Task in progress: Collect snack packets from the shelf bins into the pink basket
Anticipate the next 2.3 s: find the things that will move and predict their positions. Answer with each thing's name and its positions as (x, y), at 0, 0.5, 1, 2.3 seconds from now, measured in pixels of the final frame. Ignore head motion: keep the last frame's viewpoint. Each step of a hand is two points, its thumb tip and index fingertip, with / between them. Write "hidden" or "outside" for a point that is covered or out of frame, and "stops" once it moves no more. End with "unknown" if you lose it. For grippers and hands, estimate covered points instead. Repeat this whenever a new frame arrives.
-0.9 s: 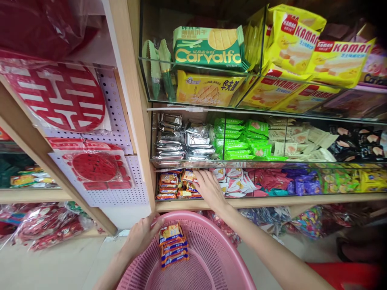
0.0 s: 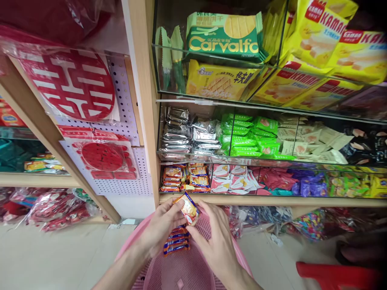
orange and blue snack packet: (188, 208) (179, 229) (175, 218) (174, 217)
left hand: (186, 201)/(188, 201) (187, 217)/(184, 212) (177, 209)/(177, 207) (156, 211)/(158, 216)
right hand: (194, 224)/(200, 201) (188, 235)/(180, 212) (179, 230)/(178, 212) (192, 193)/(191, 176)

